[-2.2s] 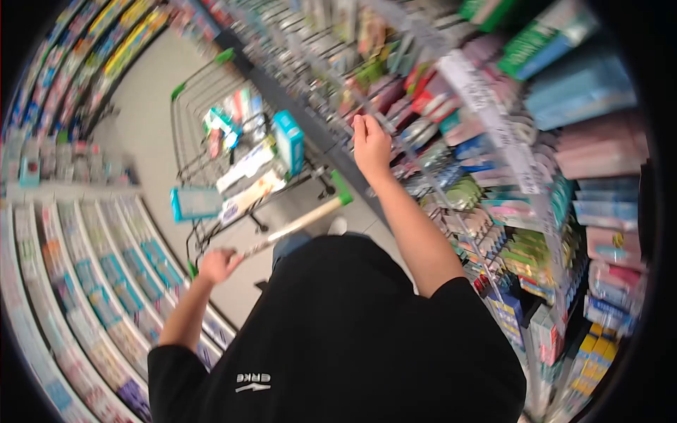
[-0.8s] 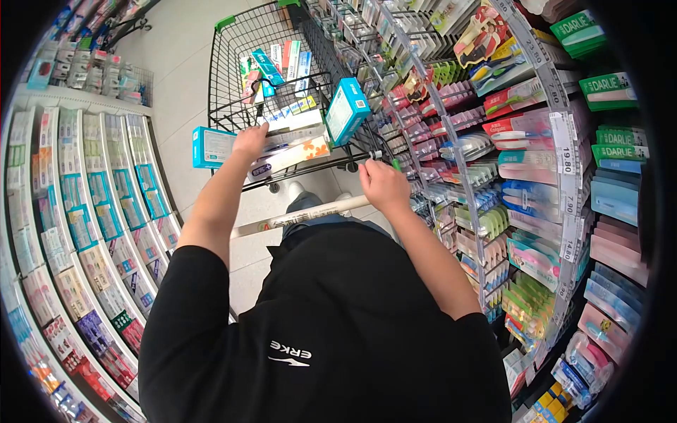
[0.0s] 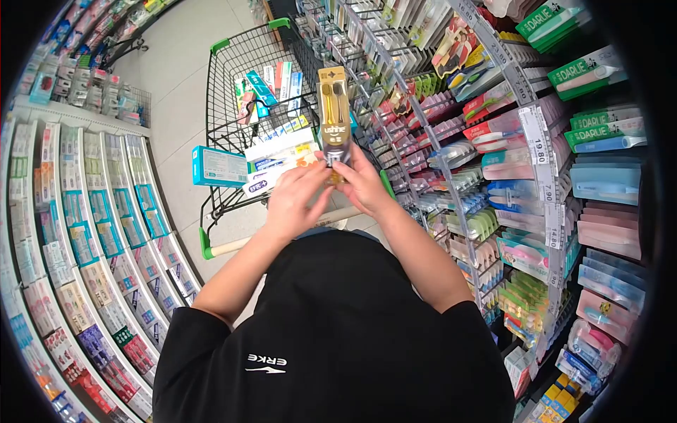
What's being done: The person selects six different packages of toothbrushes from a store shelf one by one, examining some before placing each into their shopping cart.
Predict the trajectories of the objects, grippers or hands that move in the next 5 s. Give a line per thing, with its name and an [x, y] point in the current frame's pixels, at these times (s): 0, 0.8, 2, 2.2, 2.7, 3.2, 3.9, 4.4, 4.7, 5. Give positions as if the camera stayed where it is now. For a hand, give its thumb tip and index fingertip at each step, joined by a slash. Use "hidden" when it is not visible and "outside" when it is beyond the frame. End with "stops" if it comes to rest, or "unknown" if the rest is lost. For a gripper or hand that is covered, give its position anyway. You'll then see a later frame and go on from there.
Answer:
shopping cart with green corners: [273, 122] [266, 121] [225, 80] [217, 71] [206, 44] [200, 32] [210, 32] [215, 31] stops
gold toothbrush pack: [335, 118] [329, 156] [270, 86] [262, 74] [248, 43] [239, 26] outside outside outside outside
left hand: [326, 190]/[327, 168] [237, 211]/[230, 209] [202, 161]/[198, 165] [197, 148]/[193, 153] [190, 120]/[185, 124] [185, 101]/[179, 105] [178, 90]/[174, 96] [177, 87]/[174, 91] stops
right hand: [337, 161]/[336, 135] [344, 182]/[351, 168] [290, 109]/[298, 97] [283, 95]/[290, 84] [267, 63]/[274, 53] [257, 42]/[266, 36] outside/[291, 0] outside outside outside

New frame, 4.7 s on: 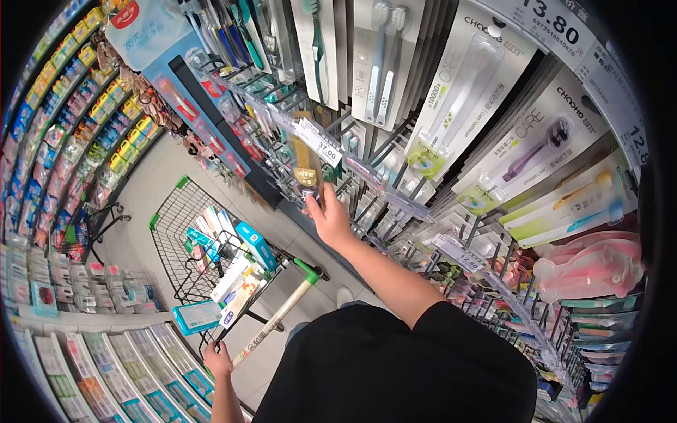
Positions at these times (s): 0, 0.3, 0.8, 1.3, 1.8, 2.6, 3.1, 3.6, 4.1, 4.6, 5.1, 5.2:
shopping cart with green corners: [219, 260] [220, 259] [222, 260] [218, 266] [207, 275] [205, 273] [205, 273] [205, 273] [202, 268] [192, 268] [186, 267] [185, 267]
gold toothbrush pack: [306, 159] [304, 157] [319, 166] [324, 130] stops
left hand: [221, 342]/[216, 342] [222, 343]/[217, 342] [223, 342]/[218, 342] [225, 341]/[218, 341] [224, 343]/[219, 342] [239, 309]/[230, 297] [242, 310]/[237, 295] [240, 304]/[236, 295] [239, 304]/[237, 297] [227, 323]/[218, 315] [217, 339]/[209, 334] [216, 339]/[209, 333]
right hand: [307, 198]/[312, 192] [305, 193]/[313, 188] [312, 177]/[322, 174] [312, 211]/[315, 200] [270, 294]/[282, 290] [276, 280]/[288, 280] [276, 279]/[286, 280] [275, 282]/[286, 282] [277, 282]/[287, 283] [274, 281]/[283, 281] [262, 276]/[272, 276] [259, 274]/[270, 274]

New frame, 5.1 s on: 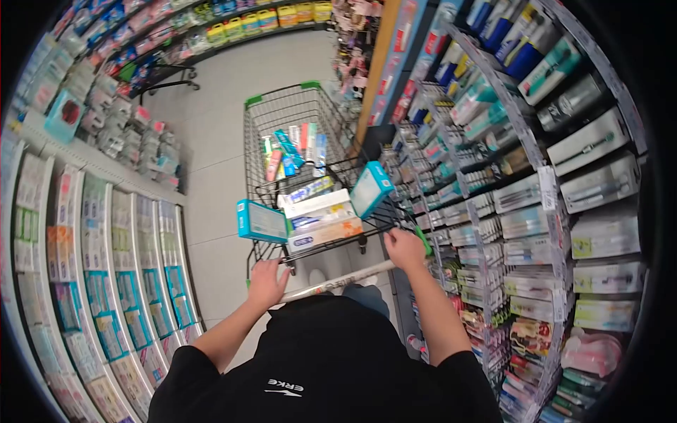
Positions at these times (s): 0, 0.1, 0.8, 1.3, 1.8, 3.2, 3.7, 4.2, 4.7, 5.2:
shopping cart with green corners: [305, 178] [305, 176] [303, 162] [314, 146] [307, 136] [301, 137] [300, 140] [303, 134] [295, 134] [297, 138]
yellow and blue toothbrush pack: hidden hidden [459, 87] [459, 87] [459, 87] [448, 72] [408, 103] [358, 156] [337, 169] [302, 168]
left hand: [289, 272]/[280, 262] [288, 270]/[279, 260] [295, 280]/[286, 273] [275, 255]/[263, 257] [281, 230]/[274, 246] [258, 218]/[250, 228] [260, 222]/[252, 231] [283, 216]/[278, 221] [295, 174]/[302, 174] [274, 162]/[276, 164]
right hand: [388, 235]/[394, 241] [387, 232]/[394, 238] [378, 212]/[382, 217] [375, 197]/[377, 204] [442, 99]/[461, 92] [454, 74]/[446, 72] [415, 100]/[408, 103] [367, 157]/[360, 160] [344, 172]/[338, 173] [356, 197]/[364, 204]

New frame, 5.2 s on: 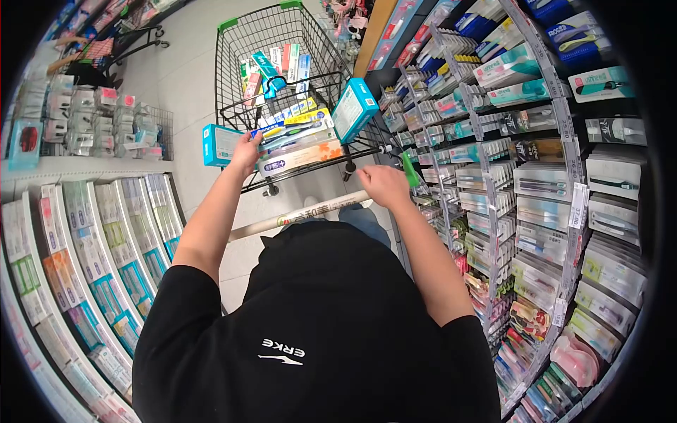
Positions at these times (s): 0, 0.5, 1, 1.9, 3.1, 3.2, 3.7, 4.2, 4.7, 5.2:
shopping cart with green corners: [284, 104] [284, 103] [283, 103] [294, 98] [304, 105] [305, 104] [304, 105] [287, 115] [283, 112] [281, 111]
yellow and blue toothbrush pack: [293, 130] [298, 137] [294, 138] [299, 145] [299, 145] [299, 145] [299, 145] [299, 145] hidden hidden
white and teal toothbrush pack: [505, 67] [505, 67] [505, 67] [505, 67] [506, 67] [501, 65] [481, 50] [355, 151] [302, 136] [303, 140]
left hand: [260, 129]/[262, 129] [267, 130]/[270, 134] [271, 135]/[265, 139] [307, 196]/[294, 174] [313, 205]/[303, 183] [313, 205]/[303, 184] [313, 205]/[303, 183] [322, 196]/[300, 158] [282, 165]/[275, 145] [283, 154]/[276, 138]
right hand: [361, 171]/[369, 178] [361, 173]/[370, 180] [360, 173]/[369, 180] [394, 153]/[389, 153] [510, 58]/[519, 68] [509, 57]/[516, 67] [495, 45]/[498, 52] [371, 143]/[369, 140] [360, 177]/[370, 185] [359, 178]/[368, 184]

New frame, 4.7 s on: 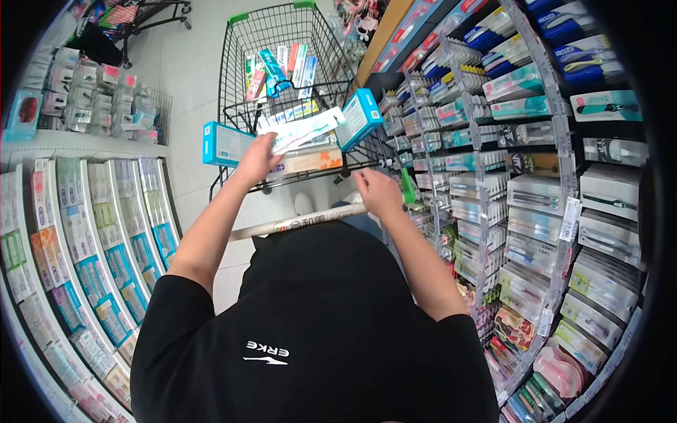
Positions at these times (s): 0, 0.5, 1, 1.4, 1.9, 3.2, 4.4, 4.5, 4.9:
shopping cart with green corners: [288, 104] [286, 102] [308, 96] [313, 100] [307, 101] [303, 104] [298, 106] [298, 105] [309, 107]
black and clear toothbrush pack: [528, 134] [528, 134] [528, 134] [528, 134] [528, 134] [474, 131] [303, 143] [302, 142] [311, 146]
left hand: [280, 157]/[275, 136] [281, 147]/[276, 130] [305, 195]/[295, 178] [305, 194]/[295, 177] [303, 194]/[294, 177] [303, 194]/[293, 176] [279, 156]/[277, 136] [278, 152]/[275, 134] [312, 205]/[308, 176]
right hand: [357, 175]/[366, 184] [356, 175]/[365, 182] [359, 177]/[365, 182] [362, 177]/[366, 181] [513, 150]/[533, 155] [487, 135]/[490, 136] [365, 179]/[372, 185] [365, 179]/[372, 185] [399, 173]/[398, 179]

